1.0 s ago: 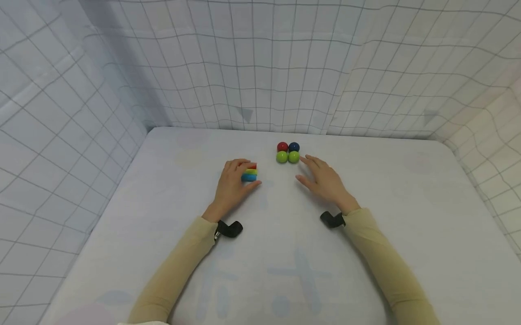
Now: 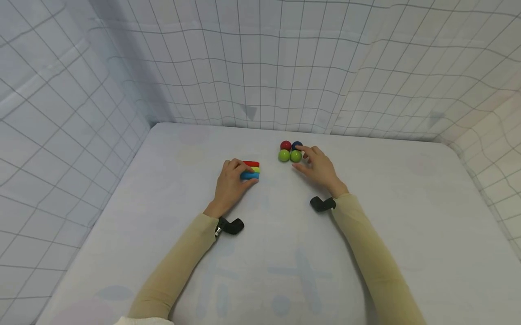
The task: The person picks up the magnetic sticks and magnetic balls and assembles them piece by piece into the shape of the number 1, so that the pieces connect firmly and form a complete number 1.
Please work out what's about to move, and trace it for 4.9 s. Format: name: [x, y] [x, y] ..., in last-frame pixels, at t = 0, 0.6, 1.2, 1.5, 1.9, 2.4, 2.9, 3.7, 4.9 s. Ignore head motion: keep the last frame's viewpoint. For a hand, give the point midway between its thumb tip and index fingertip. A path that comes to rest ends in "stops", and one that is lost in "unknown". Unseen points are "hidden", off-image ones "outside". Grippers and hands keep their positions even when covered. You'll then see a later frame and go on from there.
blue magnetic stick: [251, 176] [252, 179] [253, 181] [255, 181] [264, 184] [272, 182] [283, 177] [289, 173] [289, 172]
green magnetic ball: [296, 156] [298, 161] [303, 164] stops
left hand: [246, 177] [249, 180] [249, 182] [251, 182] [261, 185] [268, 183] [279, 177] [285, 172] [284, 172]
right hand: [287, 157] [287, 160] [293, 164] stops

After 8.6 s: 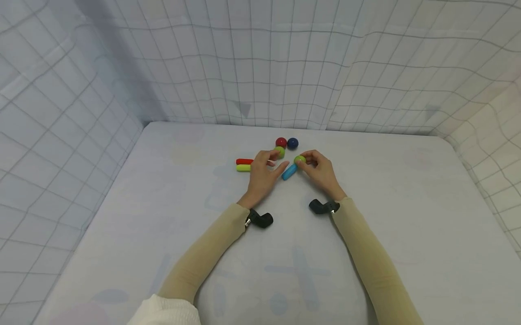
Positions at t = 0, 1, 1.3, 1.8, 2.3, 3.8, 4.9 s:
green magnetic ball: [279, 153] [279, 154] [279, 155] [278, 156] [280, 158] [275, 170] [277, 174]
left hand: [276, 159] [277, 153] [277, 154] [275, 155] [275, 155] [270, 169] [271, 173]

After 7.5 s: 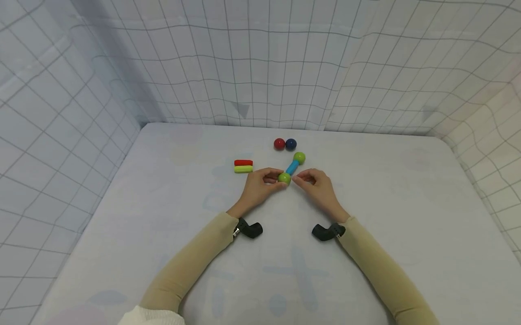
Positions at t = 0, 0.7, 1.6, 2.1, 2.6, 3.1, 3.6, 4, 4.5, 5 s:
blue magnetic stick: [292, 168] [294, 168] [296, 168] [299, 169] [302, 168] stops
green magnetic ball: [284, 179] [287, 180] [291, 180] [295, 181] [298, 181] stops
left hand: [276, 178] [280, 180] [284, 181] [286, 182] [283, 181] [276, 175] [249, 166] [245, 169] [245, 170] [250, 172]

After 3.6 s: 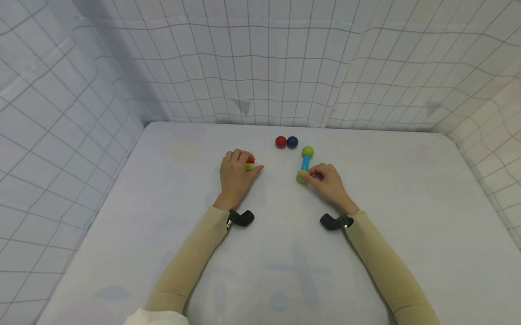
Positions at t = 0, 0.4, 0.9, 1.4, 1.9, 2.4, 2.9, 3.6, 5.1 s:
yellow magnetic stick: [249, 167] [248, 167] [249, 167] [254, 168] [260, 170] [270, 178] [274, 180] [289, 188] [296, 187]
left hand: [250, 163] [246, 167] [246, 167] [251, 169] [256, 171] [267, 180] [270, 180] [283, 185] [292, 183]

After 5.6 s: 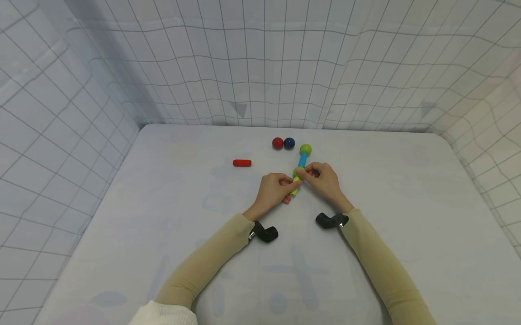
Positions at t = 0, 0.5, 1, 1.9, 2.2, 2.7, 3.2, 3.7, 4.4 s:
red magnetic ball: [278, 144] [278, 144] [278, 144] [278, 144] [278, 144] [278, 144] [276, 146] [274, 153] [274, 162]
left hand: [290, 183] [290, 181] [287, 180] [272, 161] [269, 147] [274, 144] [272, 146] [272, 152] [271, 161]

